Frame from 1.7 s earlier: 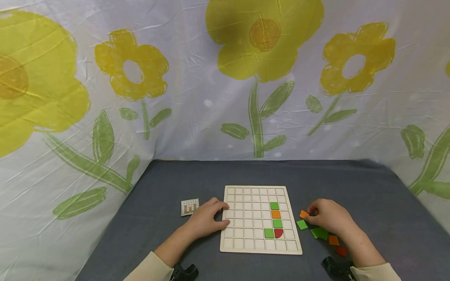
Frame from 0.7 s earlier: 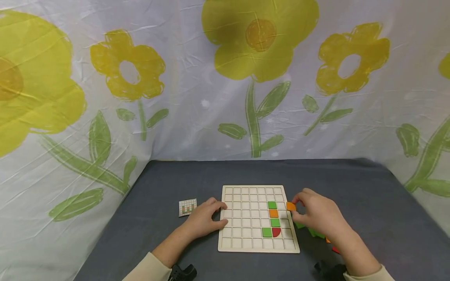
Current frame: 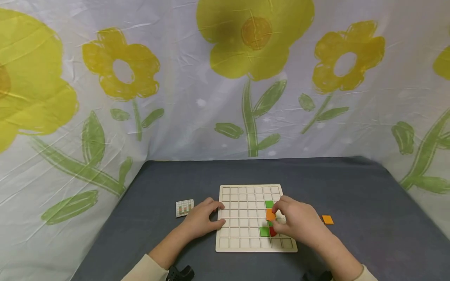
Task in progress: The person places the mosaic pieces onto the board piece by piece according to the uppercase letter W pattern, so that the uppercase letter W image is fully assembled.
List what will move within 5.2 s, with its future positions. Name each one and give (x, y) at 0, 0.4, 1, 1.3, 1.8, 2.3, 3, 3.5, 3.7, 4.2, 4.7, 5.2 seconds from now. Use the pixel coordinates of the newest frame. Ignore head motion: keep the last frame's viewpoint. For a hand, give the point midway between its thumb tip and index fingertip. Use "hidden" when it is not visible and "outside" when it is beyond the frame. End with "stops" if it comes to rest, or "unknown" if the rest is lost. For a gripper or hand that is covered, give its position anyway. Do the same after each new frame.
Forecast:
orange square tile: (271, 216) (261, 225) (255, 232) stops
right hand: (269, 217) (259, 225) (252, 232) (251, 231) (251, 233) (262, 219) (287, 205) (289, 218) stops

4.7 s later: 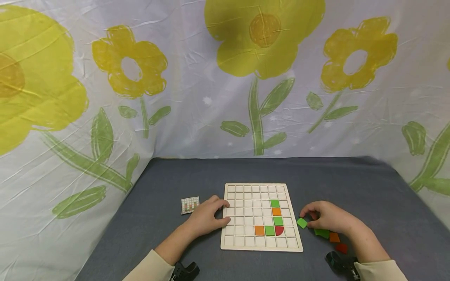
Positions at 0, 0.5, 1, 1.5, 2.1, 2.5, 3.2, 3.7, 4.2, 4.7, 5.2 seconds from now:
green square tile: (302, 223) (301, 219) (301, 211) (292, 209) (275, 206) (269, 204) (261, 215) (259, 220) stops
right hand: (297, 221) (297, 220) (297, 213) (289, 211) (274, 208) (268, 206) (259, 214) (256, 219) (255, 218) (274, 202) (303, 198)

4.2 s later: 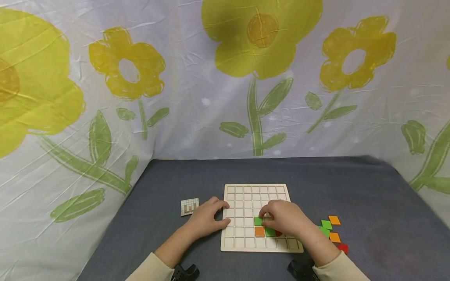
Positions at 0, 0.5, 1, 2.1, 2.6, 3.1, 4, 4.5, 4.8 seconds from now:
orange square tile: (335, 220) (335, 220) (335, 220) (333, 218) (333, 212) (324, 197) (283, 192) (265, 201) (261, 206)
right hand: (255, 219) (274, 203) (303, 199) (328, 218) (328, 212) (319, 198) (280, 193) (263, 201) (258, 206)

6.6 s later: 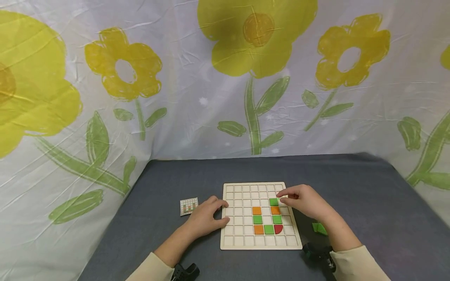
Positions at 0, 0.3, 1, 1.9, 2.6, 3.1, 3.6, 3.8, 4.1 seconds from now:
green square tile: (324, 221) (324, 221) (324, 221) (320, 214) (317, 211) (317, 209) (315, 201) (311, 198) (300, 199)
right hand: (273, 198) (288, 196) (316, 213) (316, 215) (313, 212) (313, 211) (310, 203) (307, 201) (296, 201)

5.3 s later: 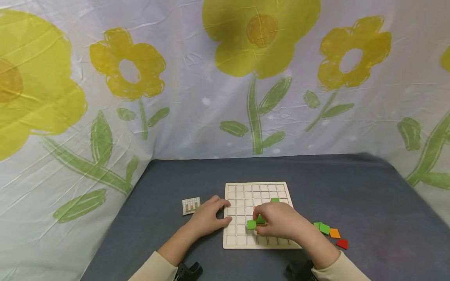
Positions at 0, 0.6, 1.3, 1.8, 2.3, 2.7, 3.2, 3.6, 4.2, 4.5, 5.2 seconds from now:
red quarter-circle tile: (342, 244) (342, 244) (342, 244) (342, 244) (342, 244) (342, 244) (343, 243) (322, 225) (281, 215) (266, 215) (253, 215)
right hand: (251, 223) (248, 228) (253, 229) (280, 231) (317, 237) (331, 242) (335, 243) (317, 227) (278, 217) (263, 217) (252, 219)

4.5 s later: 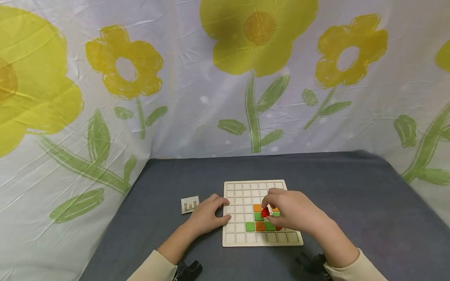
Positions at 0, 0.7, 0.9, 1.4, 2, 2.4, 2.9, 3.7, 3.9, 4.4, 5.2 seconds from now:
red quarter-circle tile: (265, 212) (252, 213) (253, 214) (256, 206) (259, 202) (260, 198) (228, 236) (225, 238) (228, 238) (227, 237) (238, 222)
right hand: (262, 215) (251, 217) (252, 216) (253, 208) (254, 203) (254, 198) (247, 209) (221, 237) (222, 236) (224, 234) (234, 219)

